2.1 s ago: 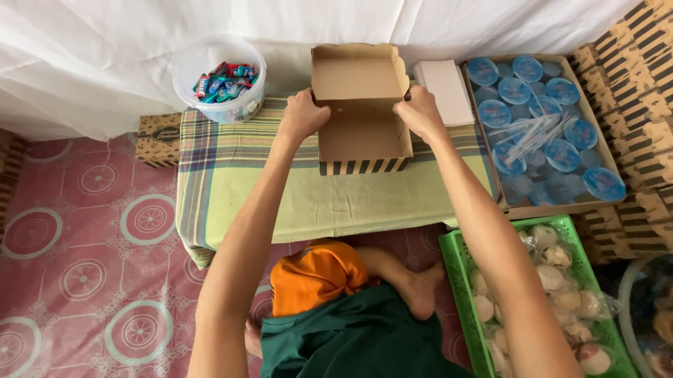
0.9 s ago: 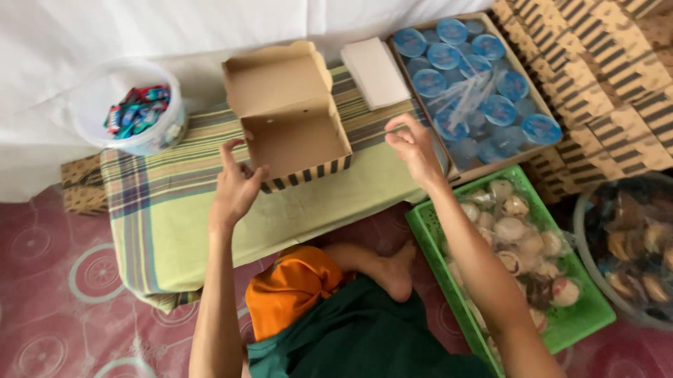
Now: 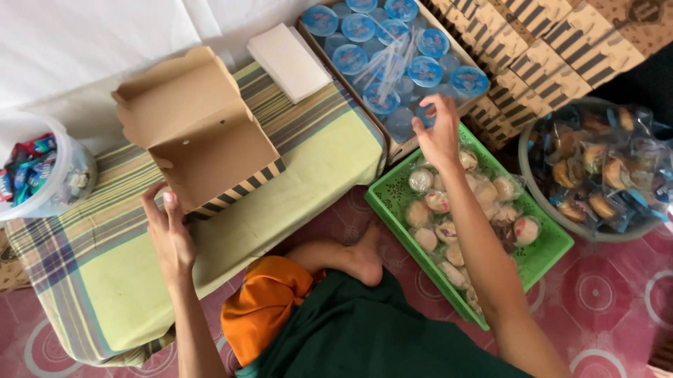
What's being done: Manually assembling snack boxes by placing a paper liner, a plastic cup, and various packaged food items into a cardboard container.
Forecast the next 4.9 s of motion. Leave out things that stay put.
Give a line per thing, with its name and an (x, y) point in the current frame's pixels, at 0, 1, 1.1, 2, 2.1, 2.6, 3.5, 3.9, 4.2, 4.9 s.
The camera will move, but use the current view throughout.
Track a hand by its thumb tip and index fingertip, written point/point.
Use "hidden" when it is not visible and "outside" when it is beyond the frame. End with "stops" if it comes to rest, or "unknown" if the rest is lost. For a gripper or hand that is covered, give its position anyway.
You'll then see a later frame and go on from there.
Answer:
white paper liner: (288, 63) (284, 68) (289, 69) (186, 123) (196, 119) (211, 137) (216, 154) (213, 155) (220, 162) (213, 167)
left hand: (167, 194)/(166, 185) (172, 197)/(151, 188) (168, 191)/(150, 185) (154, 157)/(115, 140) (153, 154)/(127, 145) (183, 198)/(180, 178) (258, 193)/(236, 175) (254, 198)/(235, 180) (162, 186)/(125, 169) (166, 190)/(145, 167)
right hand: (412, 121)/(420, 107) (304, 90)/(303, 91) (297, 89)/(307, 85) (213, 139)/(220, 127) (210, 129)/(211, 120) (215, 78)/(200, 106) (209, 134)/(201, 133) (207, 136)/(206, 135) (198, 137)/(182, 125) (185, 177)/(191, 156)

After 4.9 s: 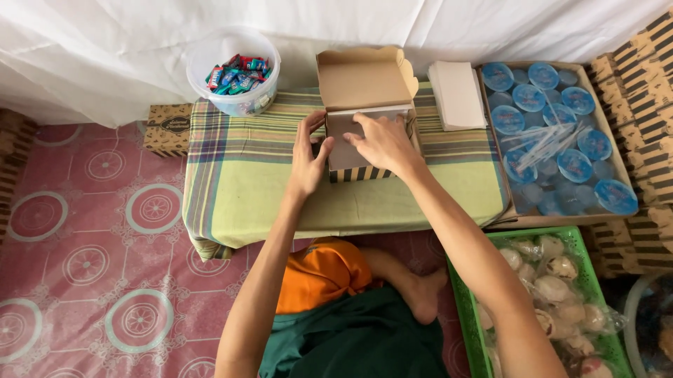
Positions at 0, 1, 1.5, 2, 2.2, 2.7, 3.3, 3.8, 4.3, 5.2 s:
right hand: (347, 134)/(354, 121) (348, 156)/(357, 147) (372, 119)/(366, 106) (369, 126)/(366, 121) (367, 132)/(366, 124) (374, 134)/(368, 126) (348, 154)/(348, 134) (347, 151)/(355, 136) (351, 150)/(359, 132) (451, 131)/(445, 134)

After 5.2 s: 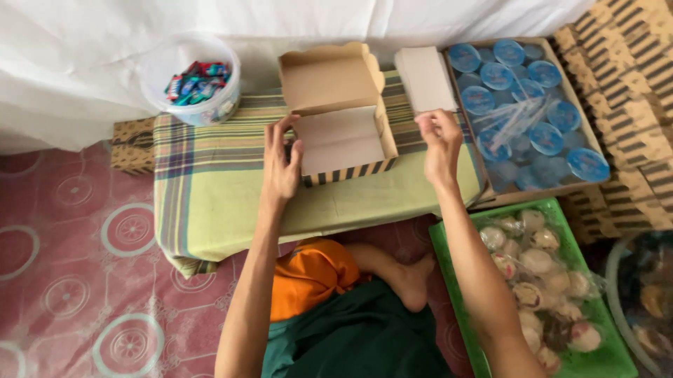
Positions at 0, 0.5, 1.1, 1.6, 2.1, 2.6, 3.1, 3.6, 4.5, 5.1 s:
plastic water cup with blue lid: (503, 175) (503, 175) (523, 168) (546, 130) (453, 151) (405, 139) (371, 125) (333, 135) (328, 123) (324, 131)
right hand: (420, 119)/(414, 122) (504, 154)/(516, 149) (512, 166)/(528, 153) (574, 126)/(588, 120) (472, 152)/(467, 101) (423, 118)/(400, 105) (339, 143)/(374, 103) (314, 114)/(340, 109) (336, 97)/(335, 94) (304, 114)/(319, 107)

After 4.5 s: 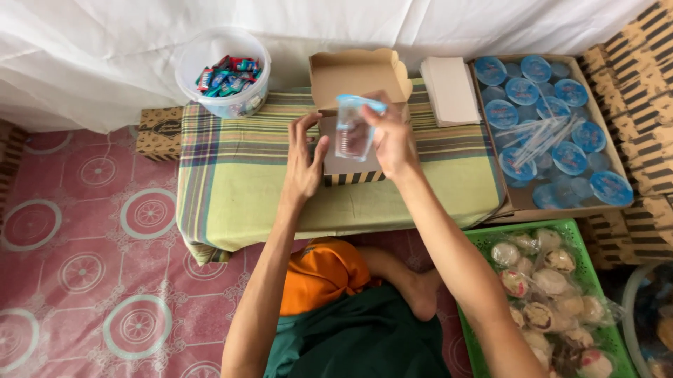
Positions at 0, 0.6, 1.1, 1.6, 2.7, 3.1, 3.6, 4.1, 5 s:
plastic water cup with blue lid: (355, 127) (349, 134) (336, 148) stops
left hand: (327, 136)/(322, 115) (325, 136)/(319, 115) (323, 135)/(327, 120) (323, 141)/(330, 131) stops
right hand: (367, 102)/(365, 99) (332, 117)/(346, 111) (345, 133)/(346, 134) (418, 117)/(419, 109) (526, 162)/(542, 156) (522, 165)/(533, 168) (530, 164)/(535, 168) (528, 162)/(537, 170) (549, 164)/(551, 166)

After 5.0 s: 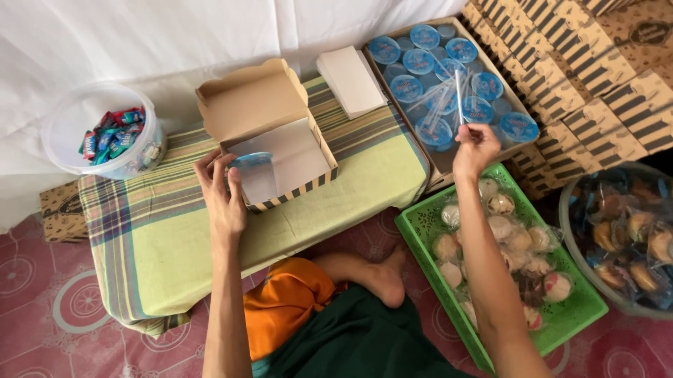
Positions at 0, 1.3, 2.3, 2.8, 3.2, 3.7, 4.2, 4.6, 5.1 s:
clear wrapped straw: (460, 100) (283, 163) (269, 131) (268, 138) (265, 138) hidden hidden hidden hidden
wrapped white cake with pink markings: hidden hidden hidden hidden hidden hidden hidden (488, 227) (464, 210)
left hand: (234, 169)/(240, 159) (247, 173)/(245, 176) (227, 170)/(223, 158) (222, 175)/(233, 157) (220, 176)/(232, 158) (226, 176)/(234, 158) stops
right hand: (462, 123)/(464, 124) (321, 151)/(322, 146) (293, 123)/(289, 121) (283, 131)/(282, 133) (277, 125)/(280, 128) (356, 147)/(361, 142) (481, 217)/(474, 197) (493, 252)/(484, 213) (472, 215)/(472, 196)

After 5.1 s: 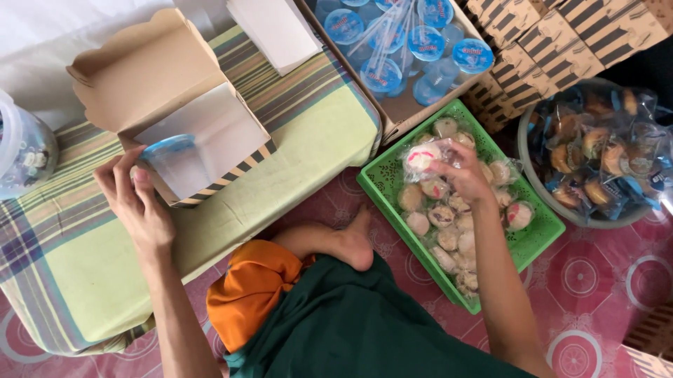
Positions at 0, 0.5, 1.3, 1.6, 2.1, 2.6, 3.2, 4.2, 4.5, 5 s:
wrapped white cake with pink stripe: (434, 188) (432, 184) (389, 150) (301, 132) (250, 148) (234, 157) (230, 117) (229, 130) (204, 114) (206, 133)
wrapped white cake with pink markings: (423, 160) (386, 174) (386, 174) (386, 174) (386, 174) (386, 174) hidden hidden hidden hidden
left hand: (136, 171)/(144, 151) (135, 171)/(143, 149) (120, 195)/(109, 181) (272, 164)/(247, 154) (199, 133)/(207, 135) (182, 136)/(190, 135) (223, 157)/(202, 127) (184, 161)/(177, 122) (161, 122)/(134, 96) (157, 127)/(141, 111)
right hand: (431, 164)/(429, 143) (418, 181)/(425, 157) (398, 157)/(402, 124) (313, 138)/(320, 108) (272, 123)/(268, 124) (239, 173)/(246, 119) (260, 145)/(251, 85) (246, 126)/(237, 90) (229, 113)/(233, 94) (234, 86)/(240, 97)

